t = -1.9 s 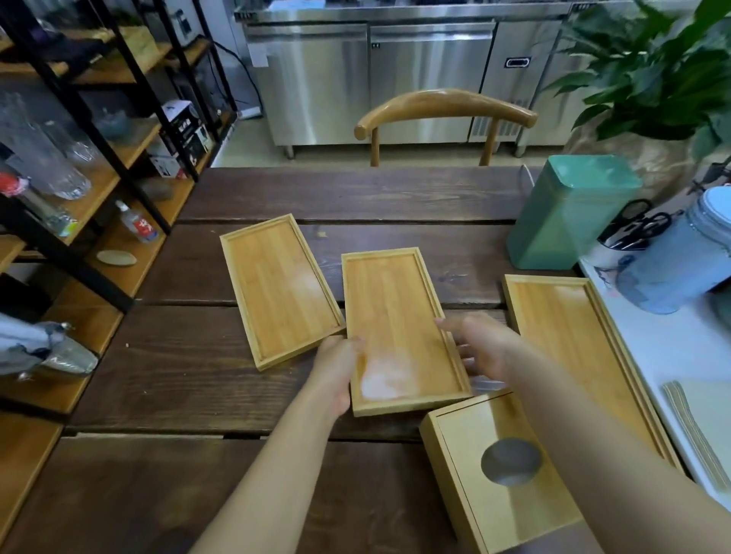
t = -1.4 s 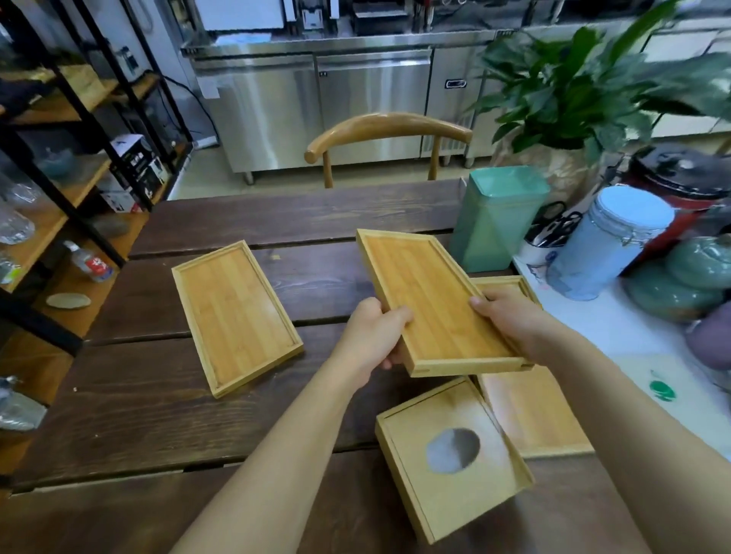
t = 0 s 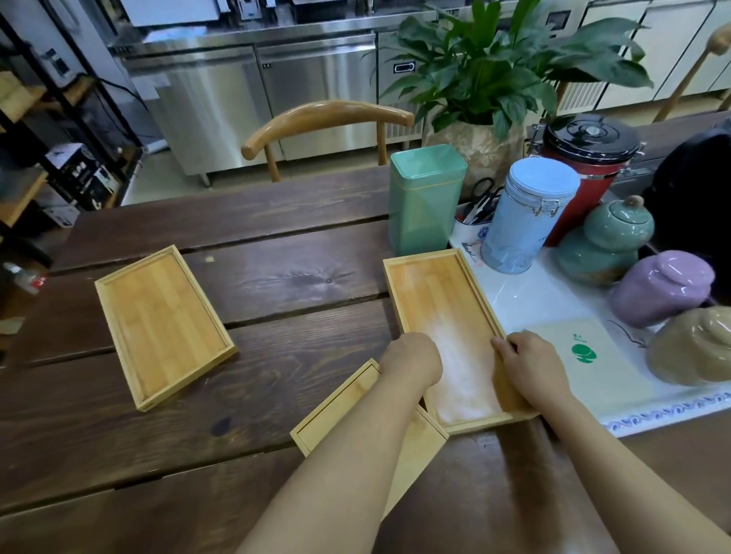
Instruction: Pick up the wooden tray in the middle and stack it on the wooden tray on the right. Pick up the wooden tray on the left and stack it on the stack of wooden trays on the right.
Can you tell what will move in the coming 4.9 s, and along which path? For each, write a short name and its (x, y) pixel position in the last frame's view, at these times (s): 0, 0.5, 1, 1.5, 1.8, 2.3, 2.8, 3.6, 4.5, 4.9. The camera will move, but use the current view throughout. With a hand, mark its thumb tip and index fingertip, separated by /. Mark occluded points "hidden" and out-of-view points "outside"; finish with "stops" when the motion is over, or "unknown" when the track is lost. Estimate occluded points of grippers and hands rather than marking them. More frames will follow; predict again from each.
rectangular wooden tray: (453, 335) (453, 336) (452, 336) (403, 347) (383, 336) (383, 336) (383, 336) (383, 336) hidden hidden
rectangular wooden tray: (163, 324) (163, 324) (163, 324) (163, 324) (163, 324) (167, 320) (193, 326) (365, 299) (388, 337) (391, 334)
left hand: (412, 366)/(411, 360) (412, 358)/(417, 353) (411, 370)/(407, 357) (368, 376)/(367, 367) (327, 338)/(324, 340) (162, 351)/(133, 364) (141, 354)/(150, 362) (331, 334)/(345, 344) (352, 381)/(332, 346) (359, 367)/(332, 353)
right hand: (498, 336)/(513, 361) (497, 334)/(511, 361) (498, 334)/(509, 360) (445, 340)/(452, 362) (411, 324)/(429, 319) (201, 333)/(238, 307) (223, 318)/(228, 325) (415, 290)/(427, 313) (439, 347)/(443, 368) (429, 345)/(420, 340)

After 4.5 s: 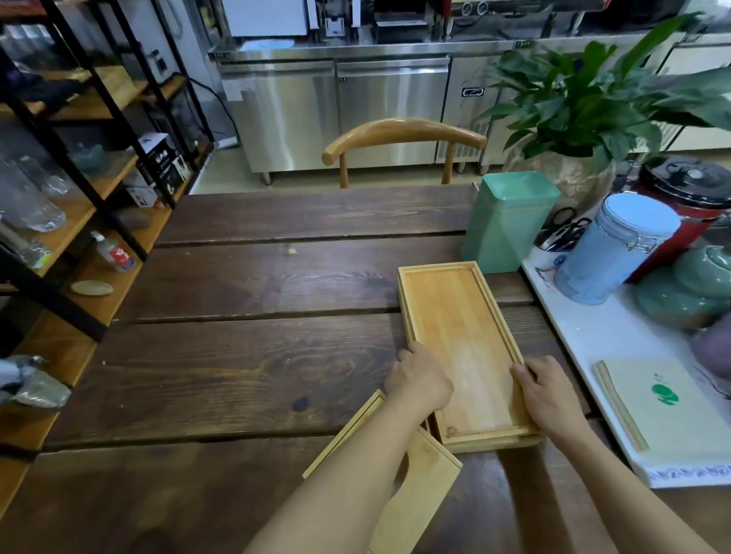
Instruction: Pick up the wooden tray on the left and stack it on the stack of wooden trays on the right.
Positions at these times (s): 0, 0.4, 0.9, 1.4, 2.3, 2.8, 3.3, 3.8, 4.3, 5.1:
rectangular wooden tray: (464, 346) (465, 344) (463, 348) (464, 349) (465, 347) (462, 350) (527, 351) stops
left hand: (431, 381)/(409, 346) (435, 370)/(404, 354) (427, 375)/(418, 359) (425, 377)/(421, 358) (428, 373)/(420, 356) (427, 376)/(421, 362) (495, 369)/(493, 361) (558, 439)/(481, 360) (544, 452)/(486, 353) (492, 297)/(465, 309)
right hand: (515, 363)/(518, 384) (507, 360)/(495, 354) (506, 364)/(493, 352) (507, 368)/(492, 346) (505, 368)/(489, 345) (505, 372)/(494, 345) (576, 377)/(561, 354) (590, 454)/(584, 381) (579, 452)/(597, 375) (596, 354)/(595, 335)

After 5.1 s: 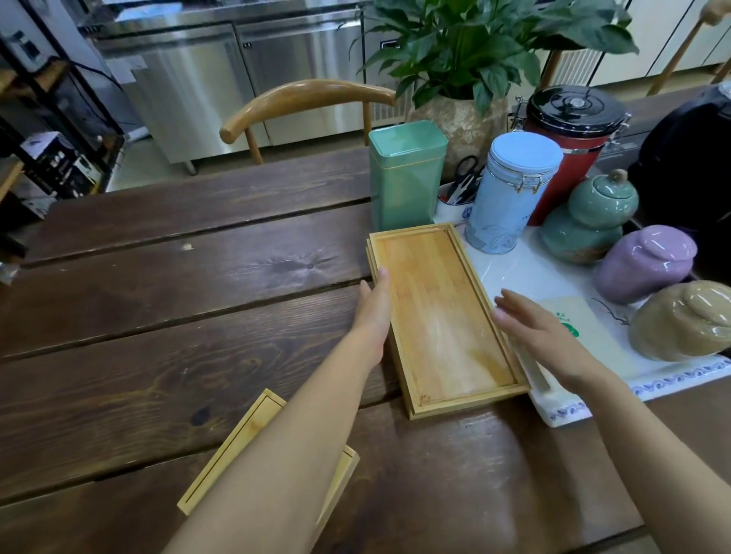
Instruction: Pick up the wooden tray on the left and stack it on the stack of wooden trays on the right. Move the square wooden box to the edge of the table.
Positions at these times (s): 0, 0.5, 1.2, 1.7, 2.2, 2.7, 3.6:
rectangular wooden tray: (442, 315) (443, 317) (440, 315) (442, 313) (443, 312) (430, 297) (430, 297)
square wooden box with oval hole: (266, 474) (266, 474) (266, 474) (266, 474) (266, 474) (266, 474) outside
left hand: (385, 265)/(371, 281) (393, 299)/(382, 281) (397, 332)/(408, 322) (403, 330)/(412, 320) (413, 321)/(401, 313) (209, 403)/(156, 406) outside
right hand: (486, 308)/(495, 287) (474, 294)/(452, 280) (482, 323)/(477, 326) (490, 323)/(478, 321) (494, 315)/(498, 298) (352, 385)/(358, 356) outside

